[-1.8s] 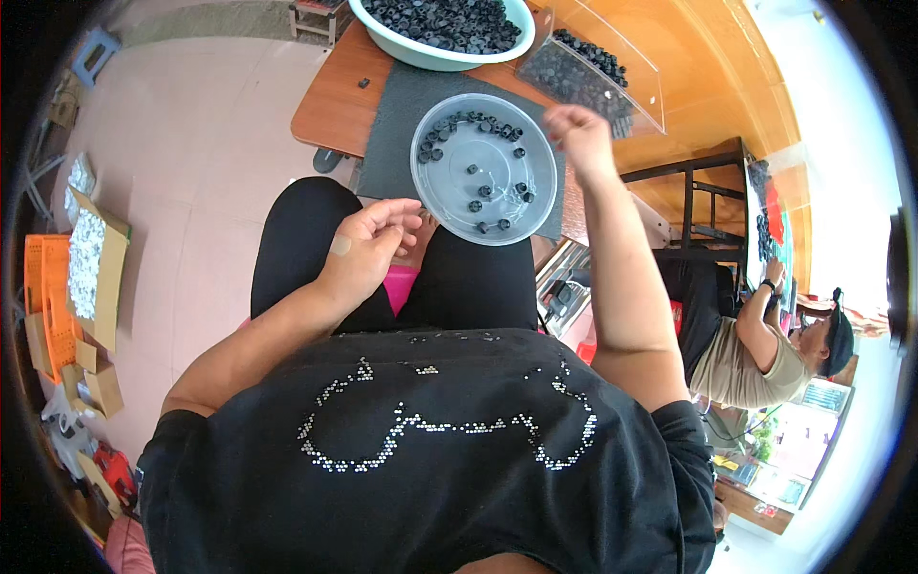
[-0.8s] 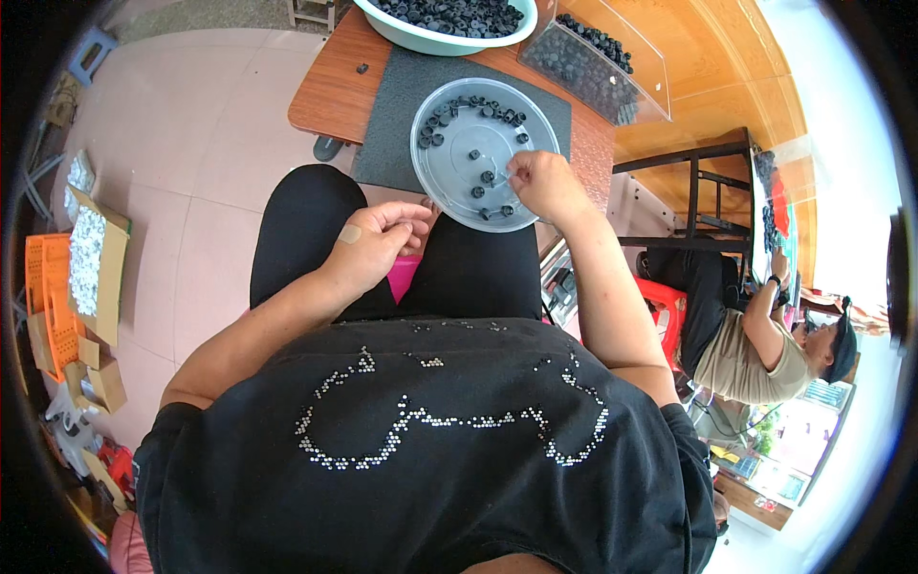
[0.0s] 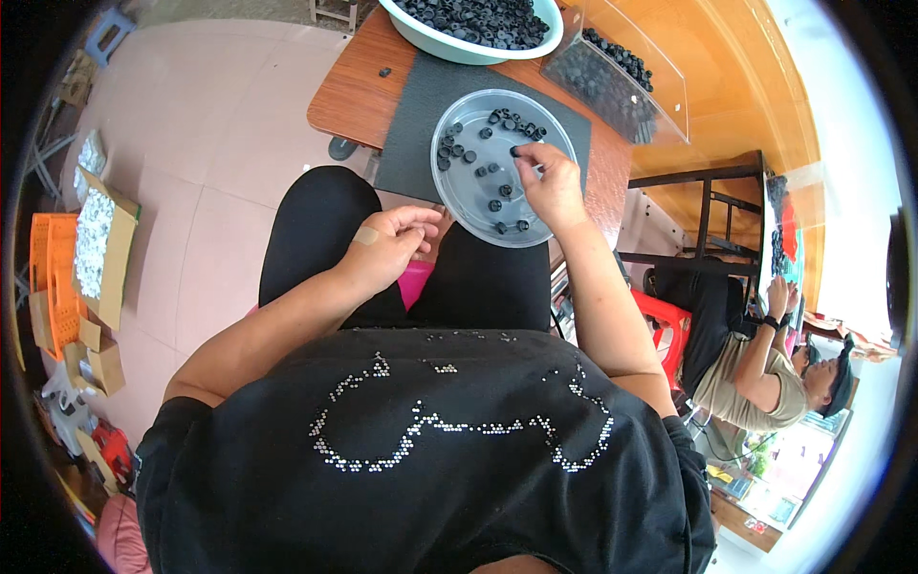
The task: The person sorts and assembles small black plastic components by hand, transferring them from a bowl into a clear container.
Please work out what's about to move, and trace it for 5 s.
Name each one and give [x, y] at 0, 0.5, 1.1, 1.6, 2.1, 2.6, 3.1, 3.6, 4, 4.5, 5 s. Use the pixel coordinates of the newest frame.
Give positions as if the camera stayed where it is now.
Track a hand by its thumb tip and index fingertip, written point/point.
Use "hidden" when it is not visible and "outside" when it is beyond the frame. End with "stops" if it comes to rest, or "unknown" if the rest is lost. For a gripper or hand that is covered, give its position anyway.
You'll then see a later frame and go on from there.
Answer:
left hand: [426, 229]/[442, 215] [428, 234]/[445, 223] [438, 229]/[453, 232] [432, 209]/[445, 212] [412, 185]/[417, 180] [411, 193]/[415, 189] [427, 210]/[433, 206] [435, 231]/[444, 230] [427, 226]/[435, 224] stops
right hand: [522, 162]/[522, 148] [516, 169]/[517, 157] [454, 244]/[450, 226] [443, 226]/[437, 209] [459, 176]/[461, 173] [491, 188]/[493, 187] [478, 181]/[482, 178] [530, 185]/[529, 183] [538, 188]/[532, 183] [535, 180]/[535, 177] [505, 163]/[507, 153]

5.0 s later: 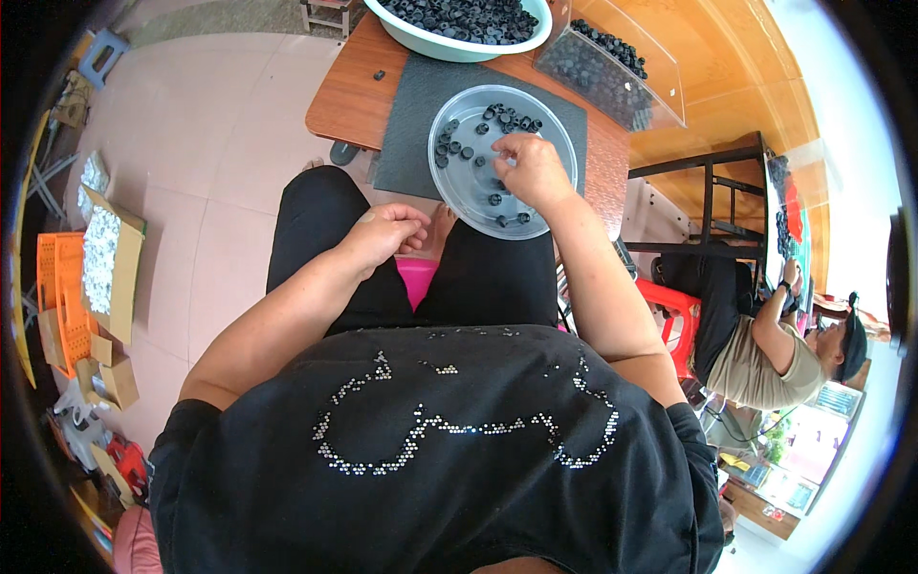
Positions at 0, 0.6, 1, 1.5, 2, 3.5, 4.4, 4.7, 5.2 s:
small black plastic cap: [501, 154] [469, 214] [440, 215] [445, 223] [449, 231] hidden hidden [433, 219] [448, 224]
small black plastic ring: hidden [465, 154] [465, 154] [465, 154] [465, 154] [465, 154] [468, 222] [482, 230] [474, 224]
left hand: [423, 220]/[430, 221] [442, 230]/[453, 233] [435, 210]/[452, 209] [440, 215]/[452, 211] [444, 222]/[455, 219] [430, 207]/[442, 183] [436, 210]/[443, 208] [434, 204]/[446, 210] [438, 210]/[458, 215]
right hand: [501, 156]/[503, 146] [477, 217]/[482, 204] [468, 220]/[465, 207] [467, 223]/[466, 217] [469, 235]/[466, 228] [472, 166]/[474, 148] [473, 223]/[468, 209] [494, 226]/[485, 216] [483, 225]/[480, 208]

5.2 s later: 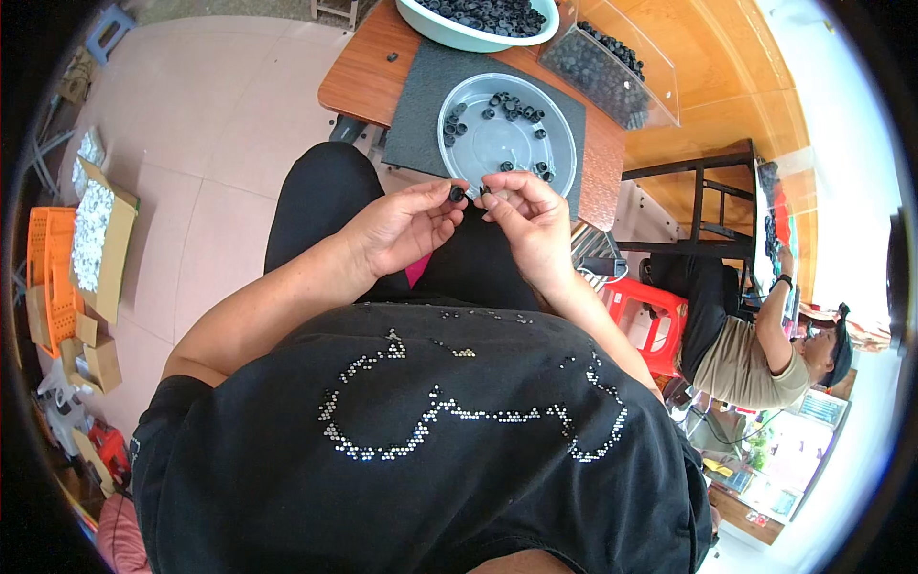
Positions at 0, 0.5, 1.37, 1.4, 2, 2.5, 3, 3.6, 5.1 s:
small black plastic cap: [456, 194] [461, 196] [469, 201] [469, 201] [481, 200] [485, 200] [482, 205] [484, 205] [477, 227]
small black plastic ring: [485, 191] [470, 196] [471, 201] [471, 201] [483, 200] [487, 200] [484, 205] [484, 205] [479, 227]
left hand: [448, 179]/[466, 186] [453, 181]/[472, 184] [457, 187]/[481, 188] [457, 187]/[480, 188] [473, 198]/[498, 189] [482, 208]/[504, 190] [478, 215]/[492, 192] [476, 213]/[494, 191] [488, 243]/[493, 229]
right hand: [491, 196]/[489, 179] [477, 199]/[480, 188] [469, 214]/[473, 170] [469, 215]/[473, 170] [484, 213]/[487, 169] [488, 217]/[494, 172] [483, 224]/[493, 180] [485, 221]/[495, 180] [480, 237]/[482, 215]

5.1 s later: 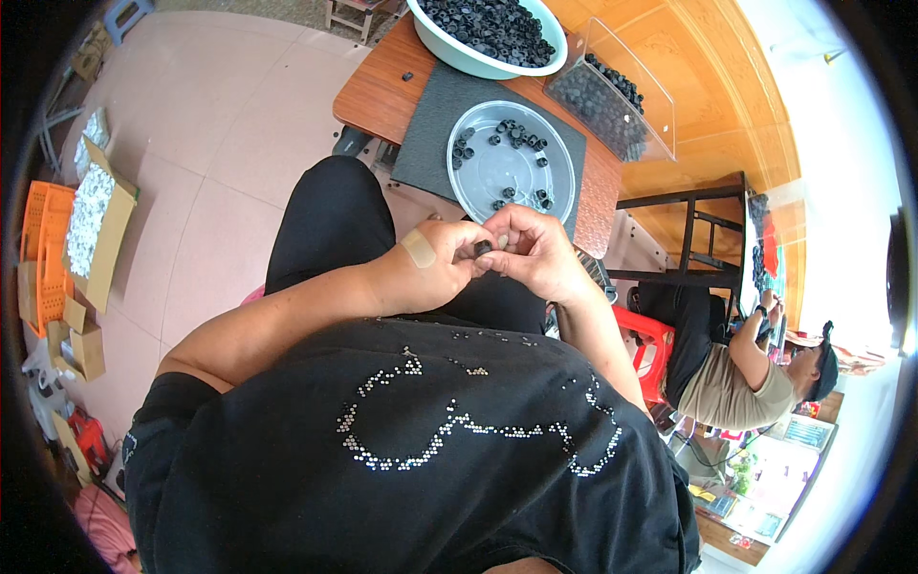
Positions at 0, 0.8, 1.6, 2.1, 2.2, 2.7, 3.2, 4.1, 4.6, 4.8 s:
small black plastic cap: [482, 248] [481, 229] hidden hidden hidden hidden hidden hidden hidden hidden
small black plastic ring: [485, 248] [483, 229] hidden hidden hidden hidden hidden hidden hidden hidden
small black plastic cap: hidden hidden hidden hidden hidden [450, 197] [449, 218] [445, 215] [462, 213] [463, 214]
left hand: [492, 263]/[496, 251] [463, 231]/[485, 198] [435, 217]/[453, 202] [439, 220]/[457, 206] [439, 221]/[457, 207] [449, 199]/[459, 195] [450, 208]/[458, 212] [443, 203]/[450, 209] [455, 204]/[467, 204] [459, 205]/[471, 204]
right hand: [485, 258]/[488, 237] [485, 235]/[487, 208] [524, 138]/[528, 118] [505, 177]/[501, 164] [509, 152]/[504, 139] [468, 196]/[471, 182] [542, 188]/[541, 185] [541, 174]/[537, 168] [483, 204]/[480, 203] [481, 209]/[480, 209]

